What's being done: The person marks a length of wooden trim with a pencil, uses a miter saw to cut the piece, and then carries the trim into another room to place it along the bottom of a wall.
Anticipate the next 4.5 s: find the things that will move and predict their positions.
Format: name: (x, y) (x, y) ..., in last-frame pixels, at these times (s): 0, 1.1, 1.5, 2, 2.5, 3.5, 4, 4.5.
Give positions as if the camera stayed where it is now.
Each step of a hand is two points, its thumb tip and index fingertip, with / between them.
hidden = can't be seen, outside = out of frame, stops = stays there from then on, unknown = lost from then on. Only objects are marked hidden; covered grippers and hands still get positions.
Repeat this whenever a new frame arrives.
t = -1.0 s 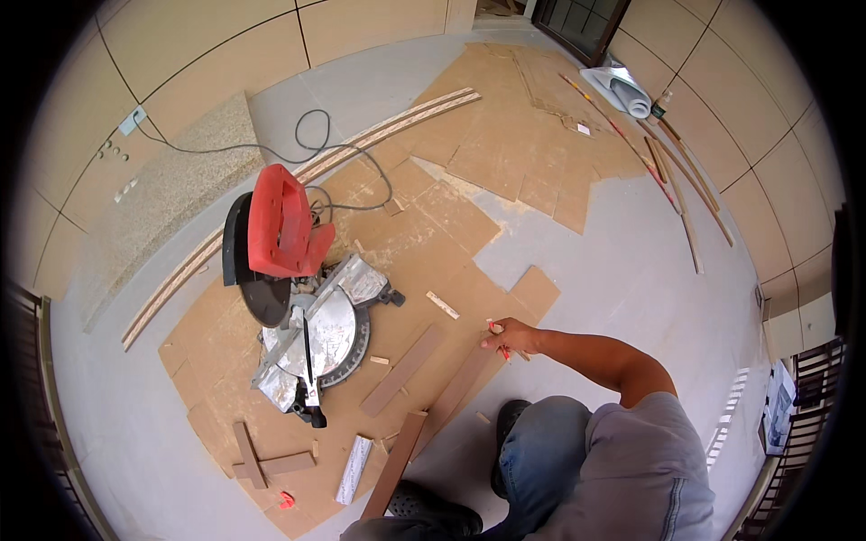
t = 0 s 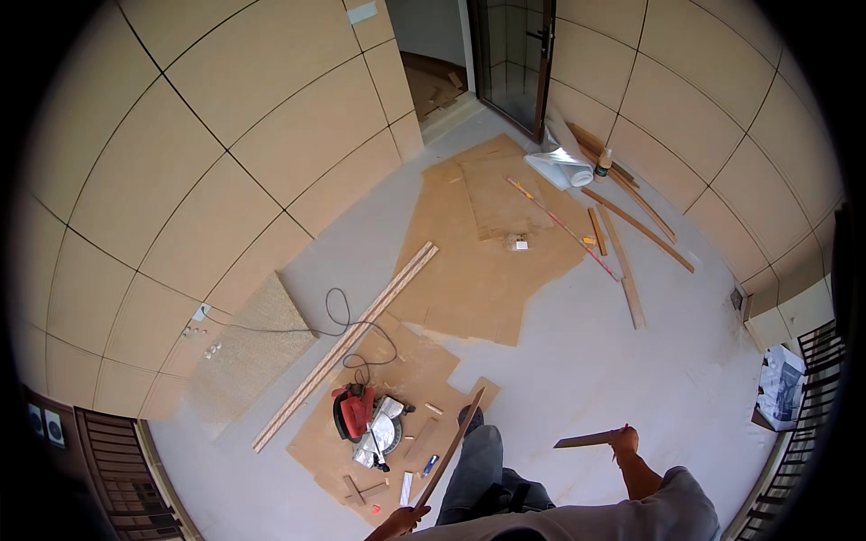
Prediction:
long wooden trim strip: (436, 480) (458, 169) (442, 130) (425, 91) (413, 75) (372, 58) (367, 51) (383, 53)
short wooden trim strip: (593, 438) (571, 197) (514, 79) (474, 55) (453, 41) (431, 37) (428, 44) (442, 62)
red pencil: hidden hidden (543, 85) (489, 56) (459, 41) (436, 35) (427, 42) (430, 61)
left hand: (429, 507)/(418, 524) (462, 166)/(461, 182) (447, 128)/(446, 140) (428, 88)/(429, 99) (415, 74)/(418, 78) (374, 57)/(374, 58) (373, 49)/(368, 54) (372, 49)/(370, 51)
right hand: (612, 432)/(615, 435) (583, 196)/(588, 199) (532, 85)/(535, 86) (489, 51)/(490, 54) (456, 39)/(458, 41) (437, 34)/(438, 34) (428, 41)/(429, 44) (436, 60)/(436, 63)

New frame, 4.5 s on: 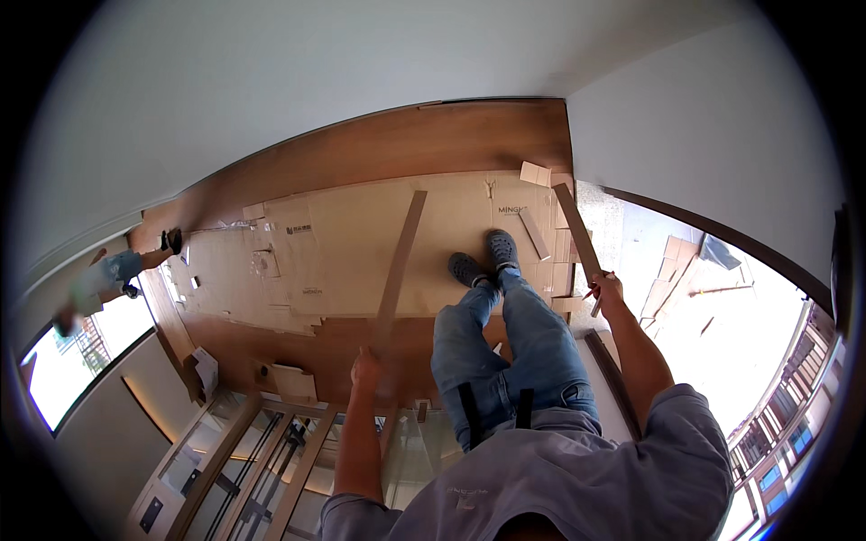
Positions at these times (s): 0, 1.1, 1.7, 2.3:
long wooden trim strip: (387, 311) (387, 224) (397, 207) (400, 204)
short wooden trim strip: (580, 241) hidden (549, 144) (551, 146)
red pencil: (593, 291) hidden (552, 190) hidden
left hand: (388, 358)/(367, 348) (382, 229)/(380, 222) (368, 245)/(362, 227) (370, 241)/(361, 226)
right hand: (595, 273)/(594, 272) (559, 167)/(562, 167) (554, 190)/(560, 183) (547, 180)/(557, 186)

